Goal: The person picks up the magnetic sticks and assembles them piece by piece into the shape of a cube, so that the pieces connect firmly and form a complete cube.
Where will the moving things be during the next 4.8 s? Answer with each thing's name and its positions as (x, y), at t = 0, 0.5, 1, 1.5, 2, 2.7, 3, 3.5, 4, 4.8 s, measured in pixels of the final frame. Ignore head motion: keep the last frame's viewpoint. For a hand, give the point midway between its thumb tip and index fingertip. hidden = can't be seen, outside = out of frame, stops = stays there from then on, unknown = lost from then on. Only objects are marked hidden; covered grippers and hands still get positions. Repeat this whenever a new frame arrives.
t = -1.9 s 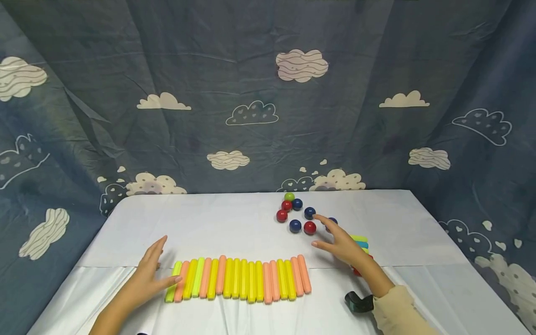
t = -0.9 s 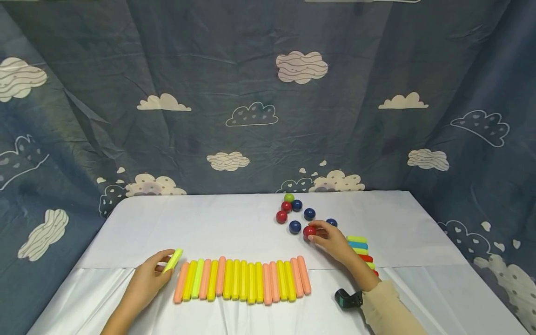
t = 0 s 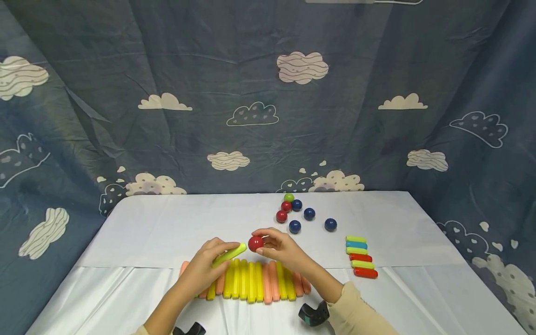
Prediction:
long lime-green magnetic stick: (229, 255) (235, 255) (236, 244) (226, 245) (225, 247) (232, 254) (234, 257) (234, 264) (229, 260) (229, 260)
red magnetic ball: (255, 244) (257, 241) (248, 226) (235, 216) (232, 216) (239, 223) (240, 225) (234, 232) (227, 228) (227, 229)
long pink magnetic stick: (306, 284) (306, 284) (306, 284) (306, 284) (305, 269) (273, 232) (267, 229) (263, 231) (256, 225) (255, 225)
left hand: (243, 252) (250, 250) (252, 231) (242, 215) (239, 215) (246, 221) (248, 222) (253, 228) (246, 224) (246, 224)
right hand: (263, 240) (266, 238) (282, 237) (305, 263) (303, 261) (276, 232) (271, 229) (272, 231) (297, 222) (294, 220)

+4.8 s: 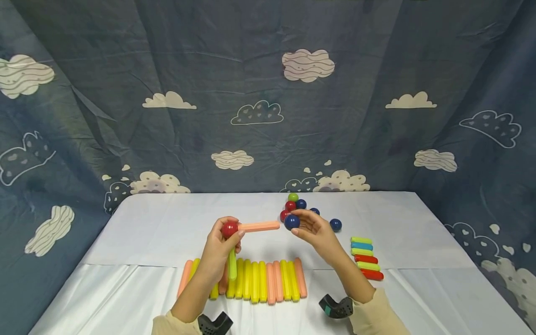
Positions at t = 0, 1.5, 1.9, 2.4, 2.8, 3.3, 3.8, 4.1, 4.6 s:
long lime-green magnetic stick: (232, 261) (231, 262) (231, 261) (233, 262) (245, 252) (260, 243) (266, 244) stops
red magnetic ball: (230, 229) (228, 231) (228, 230) (230, 232) (235, 225) (240, 229) (243, 239) stops
long pink magnetic stick: (259, 226) (257, 227) (256, 227) (259, 229) (262, 217) (255, 211) (246, 220) stops
dark blue magnetic ball: (291, 221) (286, 225) (285, 225) (287, 227) (289, 208) (270, 192) (250, 198) stops
long pink magnetic stick: (300, 278) (300, 278) (301, 272) (293, 254) (299, 231) (288, 205) (270, 202) stops
left hand: (250, 224) (250, 227) (250, 226) (252, 228) (249, 222) (253, 225) (253, 237) (254, 227) (269, 197)
right hand: (299, 221) (303, 269) (301, 259) (297, 247) (301, 227) (292, 204) (276, 201) stops

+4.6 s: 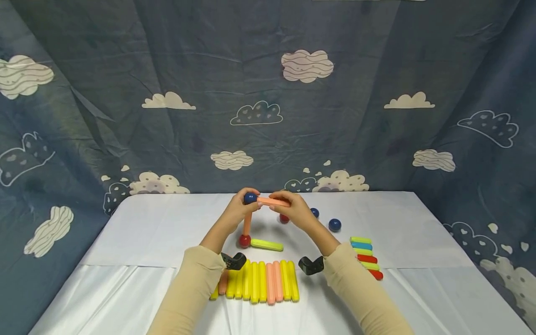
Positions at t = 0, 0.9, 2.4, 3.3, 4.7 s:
dark blue magnetic ball: (250, 198) (246, 198) (240, 201) (240, 209) (240, 209)
long pink magnetic stick: (272, 202) (270, 198) (260, 204) (259, 210) (259, 210)
red magnetic ball: (284, 219) (288, 212) (280, 206) stops
dark blue magnetic ball: (314, 213) (314, 213) (314, 213) (314, 213) (285, 234)
left hand: (268, 197) (264, 195) (246, 207) (256, 235) (263, 238)
right hand: (278, 200) (295, 210) (293, 209) (310, 211) (292, 231)

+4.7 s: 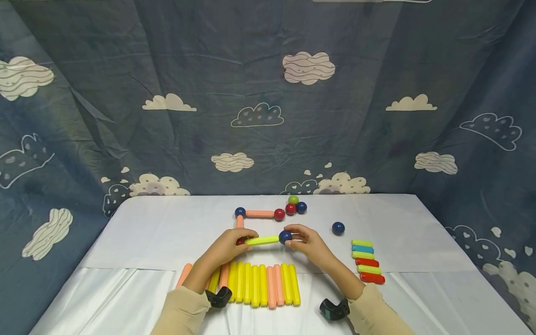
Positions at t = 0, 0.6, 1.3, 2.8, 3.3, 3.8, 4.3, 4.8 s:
long yellow magnetic stick: (294, 285) (294, 285) (298, 255) (282, 226) (282, 221) stops
long pink magnetic stick: (184, 275) (184, 275) (184, 275) (184, 275) (184, 275) (184, 275) (174, 288) (186, 255)
short red magnetic stick: (373, 278) (373, 278) (373, 278) (373, 278) (373, 278) (372, 280) (372, 281) (342, 259)
left hand: (264, 241) (265, 245) (254, 234) (253, 234) (231, 226) (202, 260) (195, 273) (192, 241)
right hand: (293, 234) (300, 271) (301, 242) (290, 213) (317, 222) (357, 260) (369, 280) (343, 252)

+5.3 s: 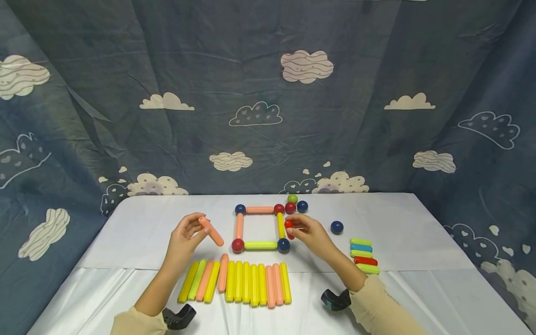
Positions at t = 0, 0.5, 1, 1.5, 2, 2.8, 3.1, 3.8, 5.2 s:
long pink magnetic stick: (211, 232) (238, 216) (255, 218) (246, 219) (251, 225) (253, 216) (254, 216) (255, 220) (256, 222)
short red magnetic stick: (290, 229) (275, 231) (271, 232) (271, 231) (272, 232) stops
left hand: (216, 220) (240, 206) (257, 208) (257, 207) (264, 221) (252, 206) (248, 216) (249, 225) (221, 229)
right hand: (294, 224) (280, 228) (275, 231) (276, 230) (276, 230) (267, 218) (265, 218) (267, 221) (318, 211)

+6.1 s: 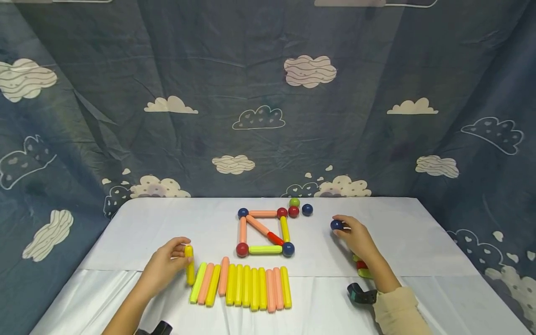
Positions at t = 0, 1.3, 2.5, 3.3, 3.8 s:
long yellow magnetic stick: (190, 265) (242, 233) stops
dark blue magnetic ball: (337, 225) (266, 211) (239, 218) stops
long yellow magnetic stick: (286, 288) (286, 288) (286, 288) (284, 263) (265, 221)
left hand: (202, 249) (250, 220) (251, 217) stops
right hand: (341, 223) (274, 210) (285, 263) (283, 254) (271, 220)

